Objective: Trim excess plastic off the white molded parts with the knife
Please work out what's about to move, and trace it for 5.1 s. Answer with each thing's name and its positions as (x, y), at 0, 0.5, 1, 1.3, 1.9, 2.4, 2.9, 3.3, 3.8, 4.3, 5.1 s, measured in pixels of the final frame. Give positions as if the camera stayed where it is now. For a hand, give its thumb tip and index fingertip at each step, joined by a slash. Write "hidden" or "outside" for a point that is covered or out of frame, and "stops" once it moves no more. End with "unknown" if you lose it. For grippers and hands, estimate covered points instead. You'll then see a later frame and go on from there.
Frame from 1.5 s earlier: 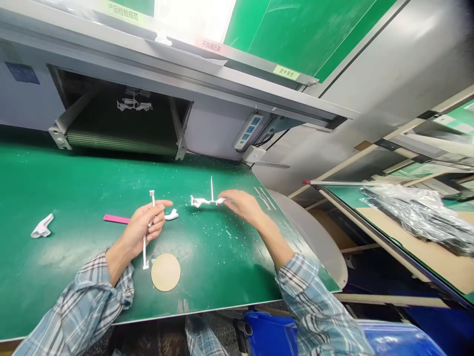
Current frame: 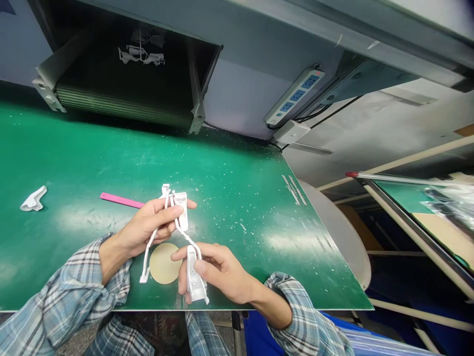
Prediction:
bare white plastic runner: (153, 234) (153, 235) (152, 238) (153, 239) (164, 210) (142, 217) (147, 232) (176, 256) (180, 267) (183, 268) (50, 213)
white plastic runner with molded parts: (187, 237) (187, 238) (184, 242) (186, 242) (181, 228) (199, 198) (221, 210) (221, 210) (221, 210) (221, 210) (198, 210)
white molded plastic part: hidden hidden hidden hidden hidden (163, 200) (178, 209) (211, 236) (207, 245) (208, 245) (73, 195)
left hand: (187, 205)/(195, 206) (186, 206)/(195, 206) (187, 215)/(195, 211) (186, 214)/(197, 211) (186, 210)/(183, 193) (170, 197)/(173, 190) (174, 204)/(179, 192) (191, 243)/(197, 226) (192, 253)/(187, 245) (197, 254)/(189, 247) (74, 201)/(61, 195)
right hand: (193, 263)/(169, 260) (193, 263)/(168, 260) (186, 269)/(167, 258) (198, 268)/(168, 276) (181, 246)/(172, 241) (200, 210)/(200, 204) (193, 229)/(186, 209) (217, 236)/(209, 220) (216, 244)/(207, 225) (214, 246)/(211, 228) (215, 210)/(207, 196)

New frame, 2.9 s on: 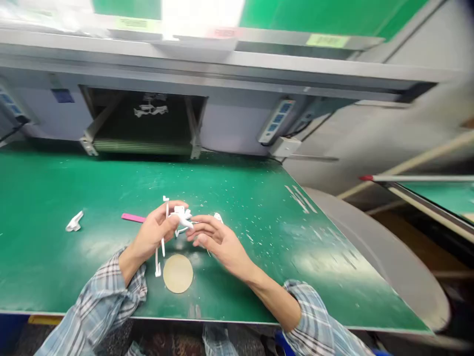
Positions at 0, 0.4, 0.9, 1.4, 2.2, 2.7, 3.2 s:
bare white plastic runner: (161, 237) (184, 255) (190, 270) (192, 270) (91, 228) (33, 245) (178, 253)
white plastic runner with molded parts: (216, 218) (216, 218) (216, 218) (216, 218) (203, 221) (202, 214) (196, 245)
white molded plastic part: (183, 217) (203, 237) (203, 247) (203, 247) (105, 212) (65, 227) (65, 227)
left hand: (180, 213)/(185, 206) (197, 247)/(200, 232) (200, 259)/(194, 251) (204, 258)/(196, 253) (107, 218)/(98, 214) (65, 220)/(60, 224) (192, 229)/(195, 234)
right hand: (196, 233)/(191, 220) (214, 236)/(209, 226) (214, 243)/(206, 228) (213, 244)/(208, 229) (218, 221)/(210, 209) (211, 223)/(207, 220) (199, 247)/(193, 257)

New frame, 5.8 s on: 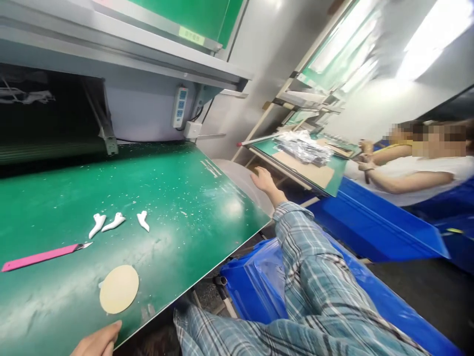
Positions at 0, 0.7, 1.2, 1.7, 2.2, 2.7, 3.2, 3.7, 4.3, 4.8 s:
white plastic runner with molded parts: (26, 97) (26, 97) (12, 107) (24, 110) (8, 106) (100, 182) (124, 196) (101, 254) stops
white plastic runner with molded parts: hidden hidden (16, 100) (30, 103) (27, 101) (118, 172) (130, 182) (141, 187) stops
right hand: (244, 172)/(247, 167) (165, 149)/(160, 147) (32, 114)/(26, 99) (36, 112)/(36, 104) (30, 107)/(33, 102) (121, 180)/(118, 178) (142, 198)/(137, 197) (121, 262)/(105, 273) (122, 268)/(108, 277) (123, 273)/(104, 278)

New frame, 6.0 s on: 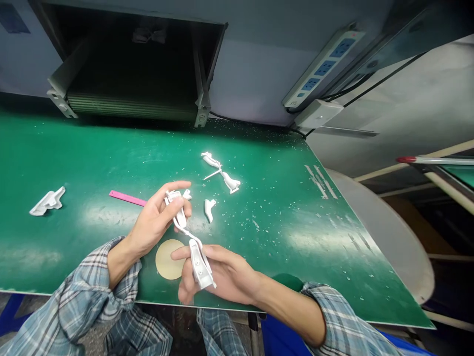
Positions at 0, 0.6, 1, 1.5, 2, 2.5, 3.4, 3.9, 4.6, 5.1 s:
white plastic runner with molded parts: (189, 234) (191, 222) (189, 225) (201, 227) (180, 209) (161, 215) (151, 222) (151, 224) stops
white plastic runner with molded parts: (220, 171) (220, 171) (220, 171) (220, 171) (220, 171) (215, 169) (196, 212) (193, 219) (193, 223) (195, 227)
white molded plastic part: hidden hidden hidden (185, 205) (180, 207) (172, 211) hidden hidden hidden hidden
left hand: (184, 197)/(189, 183) (188, 203)/(183, 181) (191, 209)/(185, 190) (180, 216)/(190, 198) (182, 210)/(199, 207) (156, 181)/(172, 198) (171, 189)/(175, 188) (173, 193)/(177, 193) (175, 196)/(178, 197) (175, 202)/(178, 201)
right hand: (201, 245)/(174, 260) (197, 243)/(178, 246) (191, 251)/(174, 240) (203, 239)/(186, 244) (194, 210)/(186, 210) (207, 185)/(204, 174) (203, 225)/(189, 226) (199, 234)/(185, 234) (198, 238)/(184, 240) (198, 242)/(183, 243)

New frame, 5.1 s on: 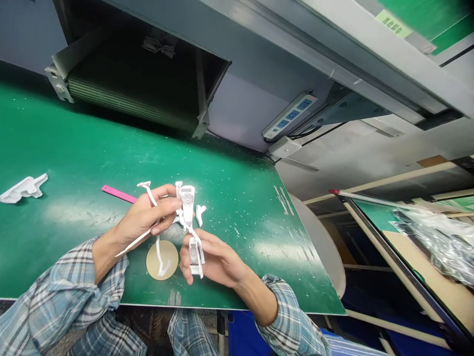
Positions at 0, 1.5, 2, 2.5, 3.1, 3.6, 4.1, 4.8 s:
white plastic runner with molded parts: (157, 223) (157, 220) (157, 224) (153, 222) (154, 221) (156, 222) (165, 239) (177, 272)
white plastic runner with molded parts: (190, 228) (191, 225) (187, 225) (179, 220) (187, 220) (201, 233) (208, 244) (198, 260)
left hand: (184, 201)/(182, 202) (185, 198)/(189, 199) (187, 203)/(190, 190) (174, 199)/(181, 184) (179, 200)/(184, 185) (194, 217)/(190, 199) (198, 222)/(195, 202) (210, 255)/(214, 255)
right hand: (199, 241)/(181, 242) (191, 246)/(183, 234) (188, 244)/(180, 236) (191, 254)/(174, 231) (191, 248)/(171, 231) (194, 253)/(168, 242) (197, 239)/(190, 244) (198, 218)/(186, 213)

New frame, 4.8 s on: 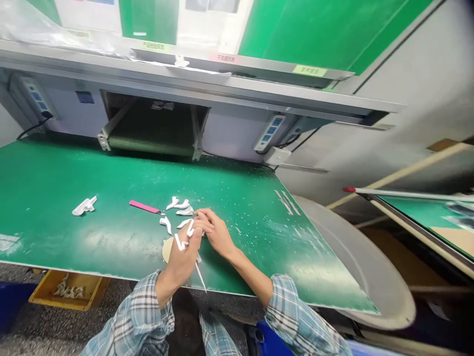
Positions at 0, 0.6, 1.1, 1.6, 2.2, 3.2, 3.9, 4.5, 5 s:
pink craft knife: (147, 208) (147, 208) (147, 208) (147, 208) (151, 209) (195, 211) (199, 221) (198, 226) (200, 225)
white molded plastic part: (204, 214) (204, 214) (204, 214) (204, 214) (204, 210) (209, 217) (214, 218) (211, 219) (211, 219)
white plastic runner with molded parts: (182, 241) (176, 236) (280, 235) hidden hidden hidden hidden hidden hidden
white plastic runner with molded parts: (193, 229) (200, 252) (286, 247) hidden hidden hidden hidden hidden hidden
left hand: (199, 225)/(208, 234) (191, 225)/(190, 239) (215, 257)/(224, 247) (173, 248)/(179, 253) (144, 212)/(147, 213) (199, 216)/(202, 211) (202, 224)/(198, 231) (206, 228)/(195, 234) (206, 228)/(194, 235)
right hand: (199, 215)/(191, 214) (210, 278)/(199, 288) (291, 259)/(275, 266) (327, 210)/(332, 222) (202, 214)/(205, 212) (205, 221)/(202, 215) (212, 219)/(212, 215) stops

